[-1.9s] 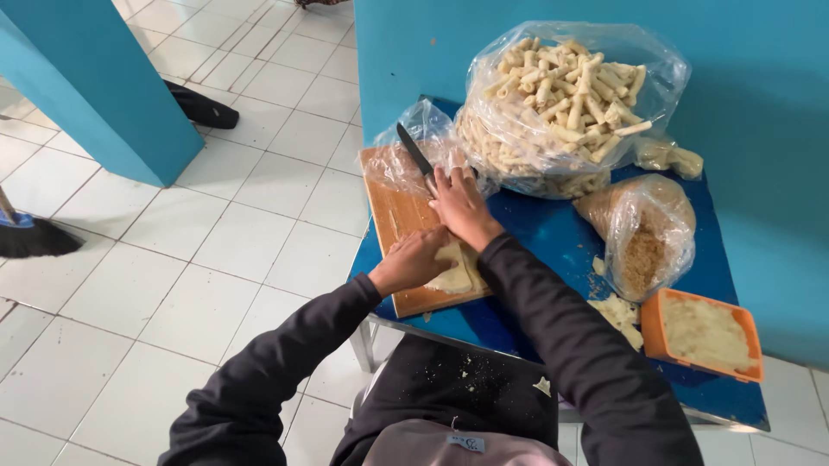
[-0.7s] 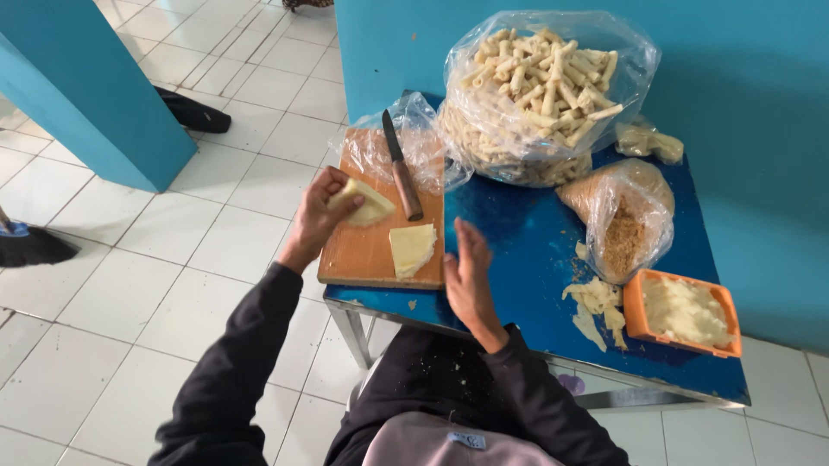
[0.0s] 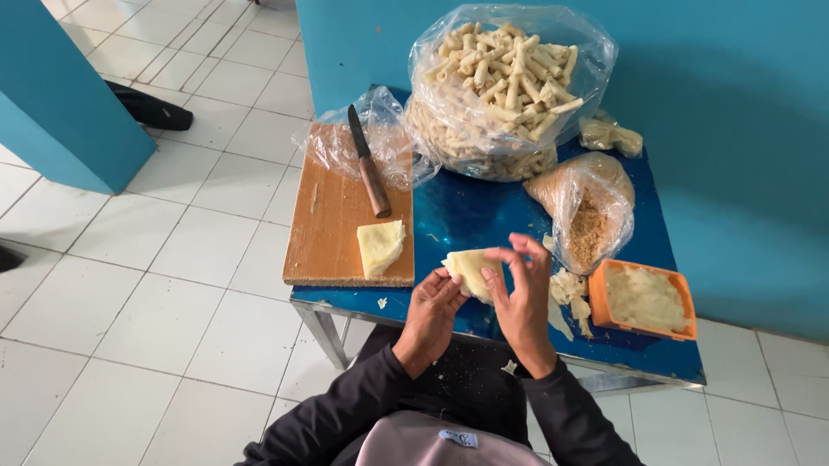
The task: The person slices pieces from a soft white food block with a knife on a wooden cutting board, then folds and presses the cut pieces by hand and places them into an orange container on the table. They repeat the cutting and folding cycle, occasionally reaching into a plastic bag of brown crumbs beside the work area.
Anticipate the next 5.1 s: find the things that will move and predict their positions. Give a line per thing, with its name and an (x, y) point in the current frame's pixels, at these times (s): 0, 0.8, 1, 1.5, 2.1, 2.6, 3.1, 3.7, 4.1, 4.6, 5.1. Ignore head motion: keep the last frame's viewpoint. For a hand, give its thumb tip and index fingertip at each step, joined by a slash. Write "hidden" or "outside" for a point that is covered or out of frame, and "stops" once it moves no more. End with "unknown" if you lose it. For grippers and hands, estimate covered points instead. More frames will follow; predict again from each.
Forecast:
stack of pale pastry wrappers: (474, 272) (454, 282) (469, 278) (473, 279) (462, 288) (462, 288) (465, 301) (457, 296) (451, 299) (456, 292) (461, 292)
thin pastry wrapper: hidden hidden hidden (485, 267) (477, 232) stops
thin pastry wrapper: hidden hidden hidden hidden hidden hidden (481, 291) (480, 289) (487, 226) (475, 249) (481, 247)
left hand: (455, 274)/(461, 269) (442, 282)/(446, 271) (453, 277)/(456, 274) (472, 273)/(465, 267) (450, 279)/(452, 274) (445, 281)/(450, 279) (454, 290)/(456, 291) (462, 289)/(453, 283) (447, 290)/(446, 284) (440, 288)/(444, 282) (450, 289)/(454, 285)
right hand: (482, 271)/(491, 253) (486, 239)/(482, 229) (491, 269)/(491, 254) (491, 271)/(484, 269) (489, 235)/(487, 232) (490, 249)/(484, 239) (489, 292)/(484, 290) (495, 286)/(492, 288) (500, 238)/(499, 235) (482, 263)/(479, 256) (473, 289)/(472, 286)

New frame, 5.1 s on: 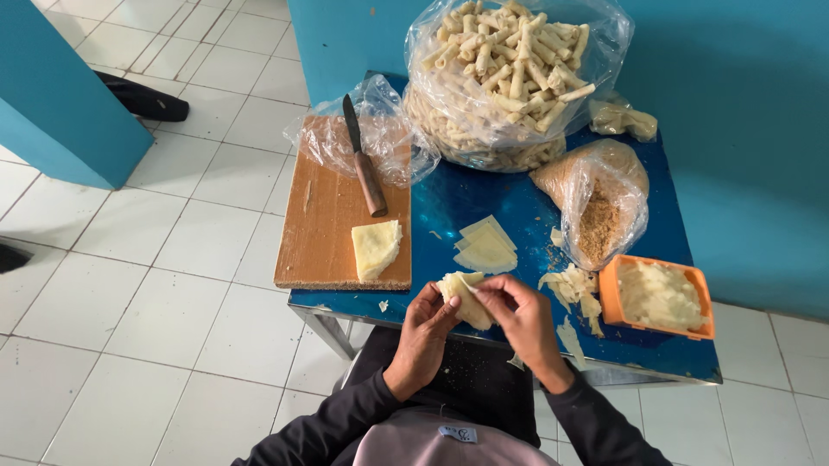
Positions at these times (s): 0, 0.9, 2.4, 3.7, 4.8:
thin pastry wrapper: (475, 290) (481, 260) (487, 263) hidden hidden
thin pastry wrapper: hidden hidden (474, 300) (486, 276) (486, 275)
left hand: (453, 297)/(457, 291) (439, 297)/(446, 290) (468, 302)/(465, 295) (429, 298)/(437, 298) (463, 304)/(458, 296)
right hand: (478, 295)/(477, 291) (485, 274)/(479, 265) (485, 301)/(479, 297) (487, 285)/(481, 273) (490, 306)/(480, 299)

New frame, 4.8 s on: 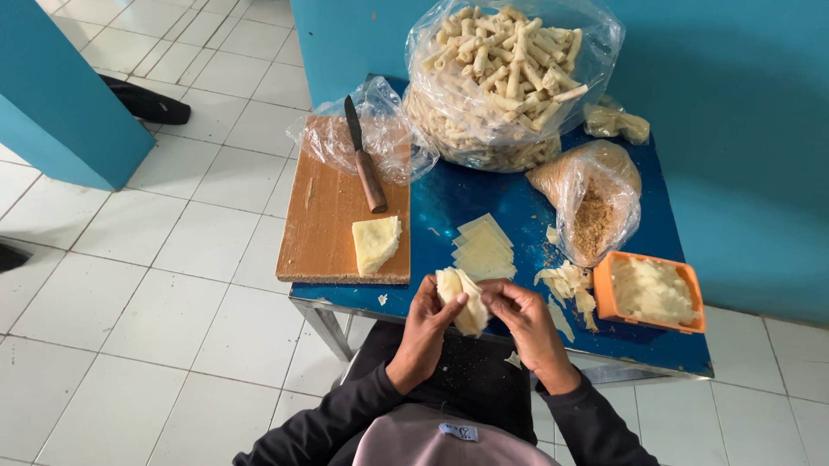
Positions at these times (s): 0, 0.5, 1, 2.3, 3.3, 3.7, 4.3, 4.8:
stack of pale pastry wrappers: (460, 300) (450, 302) (457, 301) (452, 294) (448, 314) (438, 321) (446, 320) (431, 309)
thin pastry wrapper: (475, 304) (496, 290) (498, 314) (483, 275) (483, 275) hidden hidden hidden
thin pastry wrapper: hidden hidden hidden hidden (513, 271) (484, 279) (485, 283) (487, 286)
left hand: (461, 295)/(456, 287) (448, 294)/(447, 286) (462, 298)/(451, 293) (432, 293)/(438, 293) (441, 306)/(437, 303) (432, 314)/(427, 310) (426, 305)/(437, 298) (408, 294)/(421, 283)
right hand: (487, 297)/(477, 291) (520, 287)/(506, 279) (469, 308)/(473, 302) (452, 315)/(462, 289) (531, 267)/(527, 263) (490, 297)/(487, 288) (459, 256)/(455, 243) (436, 294)/(417, 263)

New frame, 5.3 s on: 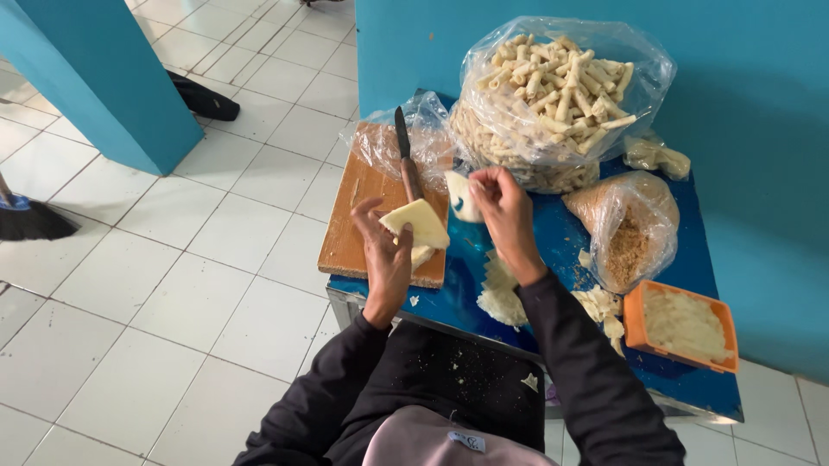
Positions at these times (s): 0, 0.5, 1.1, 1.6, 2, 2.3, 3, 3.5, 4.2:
stack of pale pastry wrappers: (416, 224) (417, 239) (416, 242) stops
torn pastry wrapper with a hole: (462, 195) (435, 179) stops
left hand: (408, 225)/(390, 211) (426, 257)/(395, 234) (419, 270)/(401, 222) (477, 324)/(481, 319) (486, 321)/(488, 309) (486, 322)/(490, 309) (491, 321)/(496, 305) (491, 323)/(496, 306) (498, 327)/(500, 284)
right hand: (470, 180)/(473, 175) (445, 201)/(442, 186) (670, 328)/(668, 312) (615, 323)/(639, 304) (625, 318)/(647, 320) (621, 320)/(662, 315) (628, 320)/(653, 312) (627, 316)/(649, 314) (540, 312)/(511, 287)

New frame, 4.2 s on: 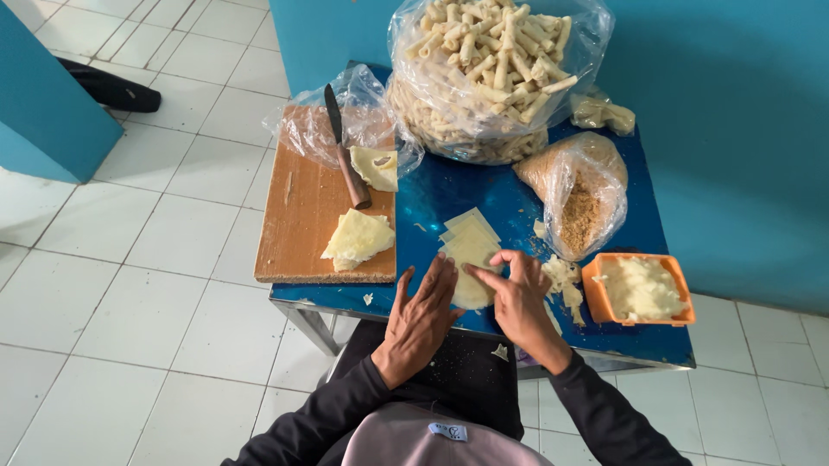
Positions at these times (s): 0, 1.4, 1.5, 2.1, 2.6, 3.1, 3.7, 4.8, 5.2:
left hand: (460, 313)/(457, 268) (465, 297)/(458, 275) (465, 292)/(457, 270) (460, 288)/(449, 274) (459, 283)/(454, 253) (465, 272)/(454, 237) (471, 270)/(458, 246) (473, 266)/(459, 242) (458, 264)/(455, 243)
right hand: (501, 289)/(470, 269) (520, 260)/(483, 230) (543, 255)/(513, 223) (588, 290)/(601, 284) (536, 269)/(523, 243) (517, 255)/(481, 227) (509, 231)/(467, 207) (508, 234)/(480, 209) (514, 271)/(480, 236)

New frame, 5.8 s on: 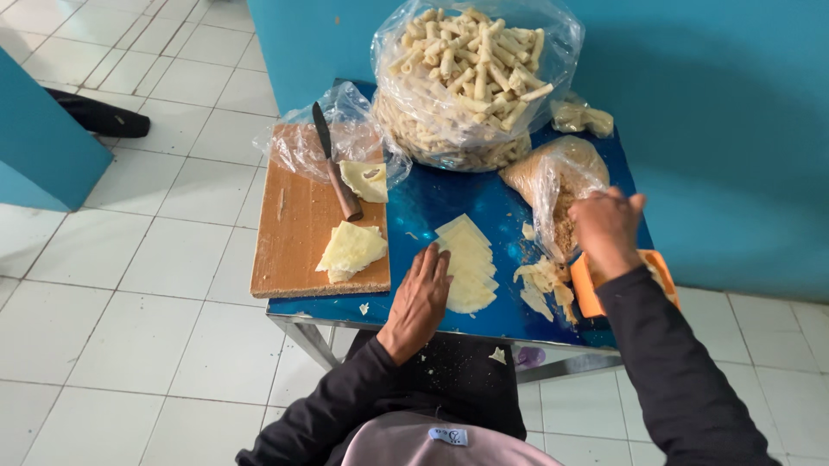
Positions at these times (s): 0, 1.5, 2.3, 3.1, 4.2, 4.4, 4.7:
left hand: (447, 278)/(444, 253) (456, 315)/(456, 291) (442, 314)/(457, 295) (465, 322)/(459, 296) (461, 296)/(461, 291) (462, 290)/(460, 287) (445, 289)/(455, 280)
right hand: (583, 219)/(577, 228) (512, 315)/(470, 293) (497, 308)/(500, 294) (487, 308)/(482, 300) (471, 299)/(472, 289) (470, 298)/(472, 288) (469, 289)/(471, 282)

